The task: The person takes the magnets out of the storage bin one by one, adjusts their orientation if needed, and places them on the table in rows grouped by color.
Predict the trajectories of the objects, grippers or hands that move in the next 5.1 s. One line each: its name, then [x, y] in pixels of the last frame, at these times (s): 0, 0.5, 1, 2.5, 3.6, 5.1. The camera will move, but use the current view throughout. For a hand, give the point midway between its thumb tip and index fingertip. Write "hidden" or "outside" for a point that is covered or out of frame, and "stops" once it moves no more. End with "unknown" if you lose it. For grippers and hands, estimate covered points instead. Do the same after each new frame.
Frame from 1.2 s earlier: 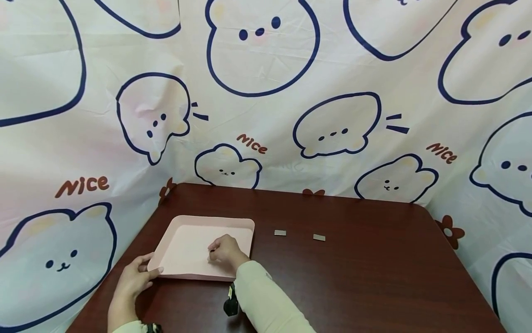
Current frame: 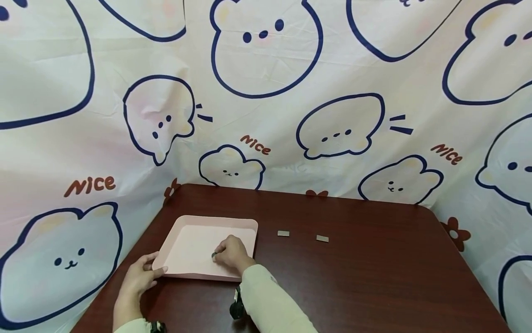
round gray magnet: [214, 255] [212, 254] [222, 250] [279, 257] stops
right hand: [208, 257] [207, 254] [215, 250] [273, 257] [272, 252] [226, 236]

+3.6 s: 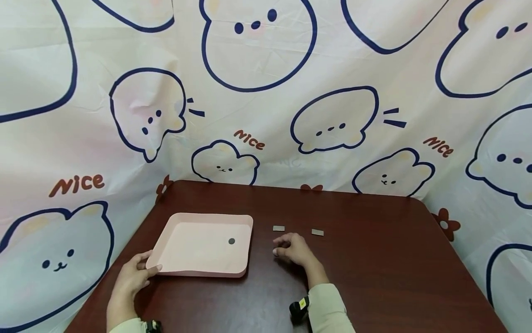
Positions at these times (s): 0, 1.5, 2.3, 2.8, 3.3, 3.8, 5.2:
right hand: [268, 248] [221, 234] [217, 235] [217, 241] [219, 247] [220, 249] [229, 248]

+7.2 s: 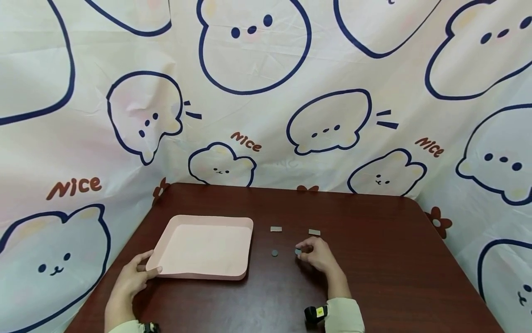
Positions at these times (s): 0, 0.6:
round gray magnet: [298, 252] [314, 253]
right hand: [292, 252] [308, 254]

